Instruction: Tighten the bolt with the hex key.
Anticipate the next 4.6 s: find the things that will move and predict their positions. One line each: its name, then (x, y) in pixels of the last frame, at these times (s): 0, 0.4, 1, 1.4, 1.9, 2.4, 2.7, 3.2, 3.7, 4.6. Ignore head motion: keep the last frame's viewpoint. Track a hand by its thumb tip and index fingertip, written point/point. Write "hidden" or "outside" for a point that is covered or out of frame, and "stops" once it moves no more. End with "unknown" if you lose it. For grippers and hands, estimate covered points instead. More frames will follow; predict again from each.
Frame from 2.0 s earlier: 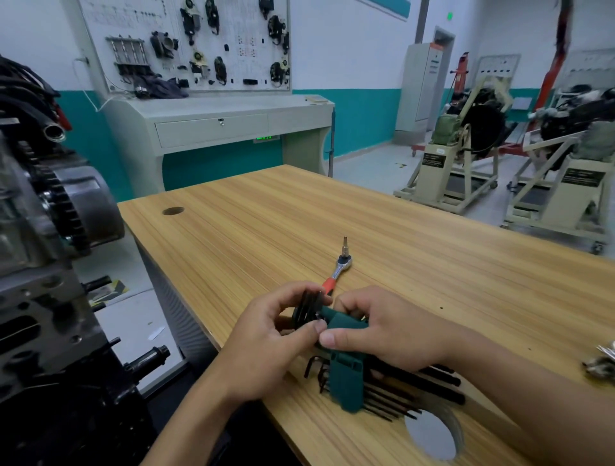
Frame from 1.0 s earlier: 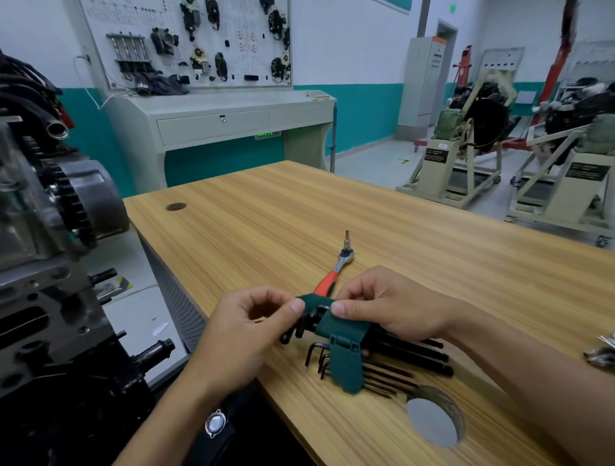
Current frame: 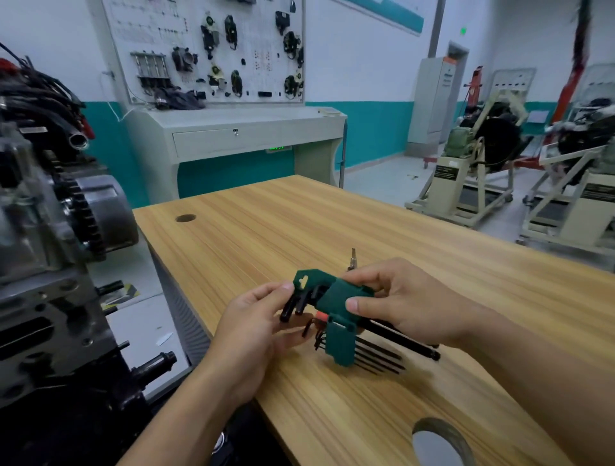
black hex key set in green holder: (341, 315) (343, 313) (340, 320) (337, 313) (336, 305) (336, 314) (344, 321) (378, 323) (391, 324) (387, 323)
red-handled ratchet wrench: (352, 268) (352, 268) (352, 268) (352, 268) (352, 268) (352, 268) (340, 293) (400, 240) (444, 314) (487, 339)
silver hex key set in black holder: outside outside outside outside outside outside outside outside outside (569, 396)
left hand: (297, 285)/(311, 289) (313, 310)/(303, 284) (323, 334)/(316, 292) (317, 302)/(312, 286) (317, 333)/(322, 317) (317, 339)/(320, 325) (324, 344)/(315, 340) (356, 324)/(329, 314) (394, 313)/(388, 304) (509, 359)/(512, 354)
right hand: (346, 300)/(326, 293) (347, 302)/(333, 299) (344, 308)/(329, 301) (344, 300)/(331, 290) (345, 293)/(337, 283) (344, 291)/(339, 302) (329, 272)/(346, 279) (378, 198)/(382, 184) (430, 313)/(418, 311) (583, 442)/(576, 380)

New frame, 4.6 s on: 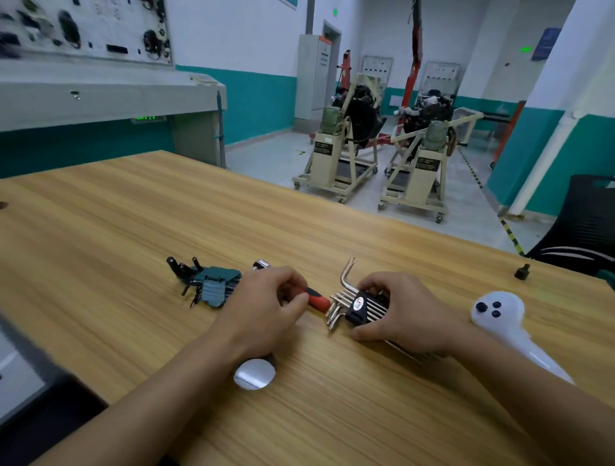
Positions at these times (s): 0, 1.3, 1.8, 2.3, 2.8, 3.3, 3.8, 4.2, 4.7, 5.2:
silver hex key set in black holder: (364, 309) (357, 320) (354, 319) (347, 318) (338, 320) (338, 320) (339, 322) (341, 321) (349, 330) (345, 330)
left hand: (306, 291)/(310, 287) (194, 282)/(214, 264) (212, 273)/(223, 265) (340, 331)/(338, 289) (320, 298)/(327, 308) (309, 306)/(319, 293) (285, 301)/(306, 288) (277, 304)/(298, 294) (309, 337)/(327, 319) (309, 335)/(317, 315)
right hand: (348, 334)/(351, 296) (382, 343)/(382, 312) (389, 348)/(383, 314) (375, 332)/(370, 282) (369, 332)/(365, 294) (380, 335)/(376, 325) (315, 345)/(328, 300) (336, 310)/(334, 315) (338, 353)/(331, 318) (336, 349)/(317, 323)

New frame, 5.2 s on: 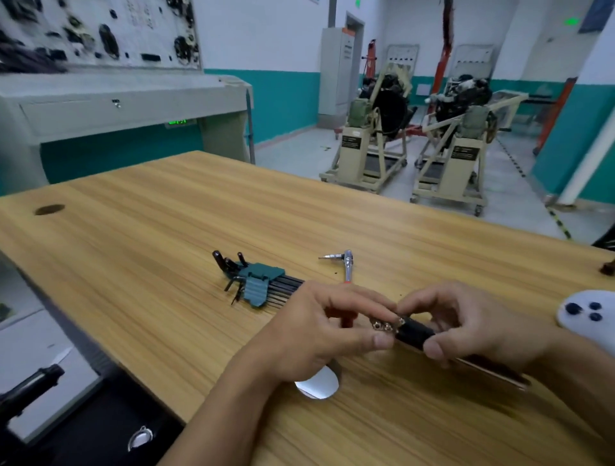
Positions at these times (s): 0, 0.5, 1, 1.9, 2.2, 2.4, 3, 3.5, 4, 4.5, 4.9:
silver hex key set in black holder: (415, 333) (408, 333) (407, 302) (397, 303) (394, 314) (432, 307) hidden hidden hidden hidden hidden
single silver L-shaped hex key: hidden hidden hidden (372, 289) (339, 284) (289, 285) outside hidden outside outside outside
left hand: (381, 340)/(387, 317) (387, 304)/(393, 270) (379, 283)/(367, 266) (360, 287)/(375, 284) (301, 263)/(313, 263) (250, 256)/(263, 257) outside unknown
right hand: (417, 357)/(385, 326) (399, 358)/(381, 341) (381, 319)/(394, 293) (378, 323)/(388, 302) (376, 335)/(382, 306) (413, 331)/(413, 299) outside unknown

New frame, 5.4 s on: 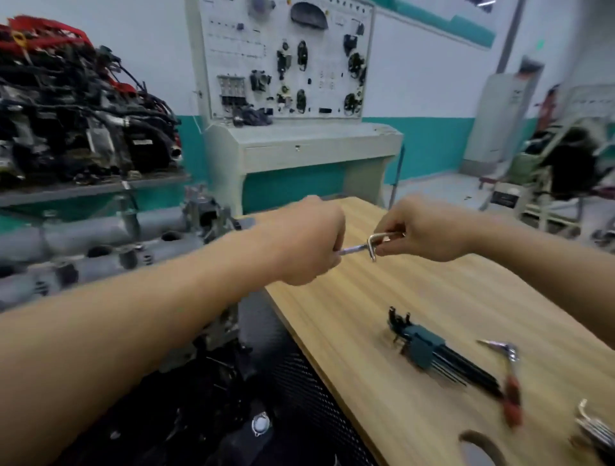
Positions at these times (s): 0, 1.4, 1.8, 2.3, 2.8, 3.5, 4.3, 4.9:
single silver L-shaped hex key: (386, 235) (244, 126) (136, 179) (138, 198) (142, 200) (133, 201) (132, 203) (133, 206)
chrome socket extension bar: (351, 250) (419, 315) hidden hidden hidden hidden hidden hidden
left hand: (340, 252)/(333, 252) (233, 135)/(229, 147) (145, 211)/(139, 221) (149, 218)/(138, 225) (153, 219)/(149, 222) (146, 214)/(138, 226) (145, 215)/(149, 224) (147, 210)/(155, 226)
right hand: (375, 252)/(379, 253) (226, 89)/(249, 137) (113, 168)/(141, 196) (115, 180)/(146, 205) (119, 180)/(147, 205) (106, 182)/(141, 197) (118, 207)/(125, 198) (126, 207)/(127, 187)

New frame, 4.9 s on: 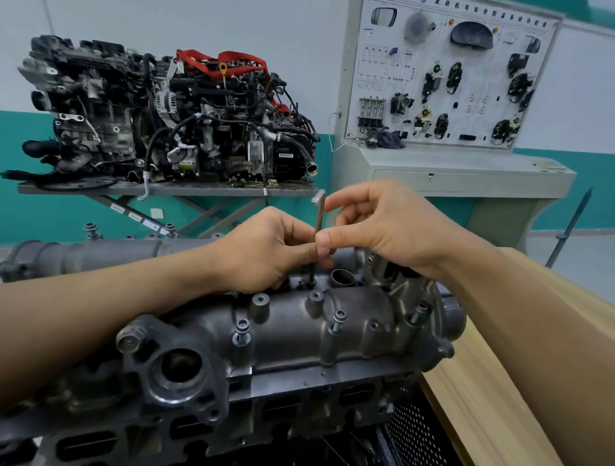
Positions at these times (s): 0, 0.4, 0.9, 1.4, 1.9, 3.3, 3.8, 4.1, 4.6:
single silver L-shaped hex key: (317, 238) (319, 233) (320, 237) (321, 231) (321, 230) (319, 232) (323, 232) (321, 233) (330, 234)
left hand: (328, 244)/(330, 263) (333, 251)/(335, 258) (326, 240)/(331, 253) (324, 241)/(328, 256) (328, 248)/(319, 259) (325, 250)/(322, 265) (326, 242)/(322, 260) (324, 240)/(318, 258) (326, 245)/(326, 259)
right hand: (315, 240)/(316, 215) (315, 232)/(309, 233) (334, 229)/(313, 211) (343, 213)/(322, 194) (312, 178)/(331, 200) (311, 181)/(316, 203) (316, 193)/(330, 193) (300, 196)/(318, 193) (302, 193)/(319, 197)

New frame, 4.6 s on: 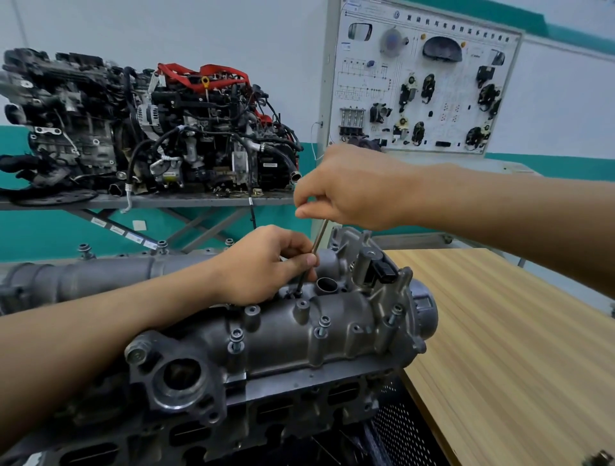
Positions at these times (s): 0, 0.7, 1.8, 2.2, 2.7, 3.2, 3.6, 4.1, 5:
single silver L-shaped hex key: (314, 247) (302, 247) (309, 244) (310, 249) (312, 248) (305, 254) (289, 187) (233, 246) (227, 245)
left hand: (311, 257)/(311, 270) (309, 254)/(306, 267) (313, 251)/(301, 268) (308, 252)/(313, 260) (307, 253)/(314, 260) (290, 267)/(310, 267) (299, 188)/(306, 195) (242, 254)/(240, 262) (236, 254)/(240, 253)
right hand: (288, 212)/(303, 214) (308, 233)/(299, 220) (281, 201)/(325, 215) (333, 213)/(320, 227) (334, 224)/(308, 225) (320, 241)/(296, 236) (294, 166)/(281, 163) (230, 218)/(223, 218) (223, 217)/(212, 217)

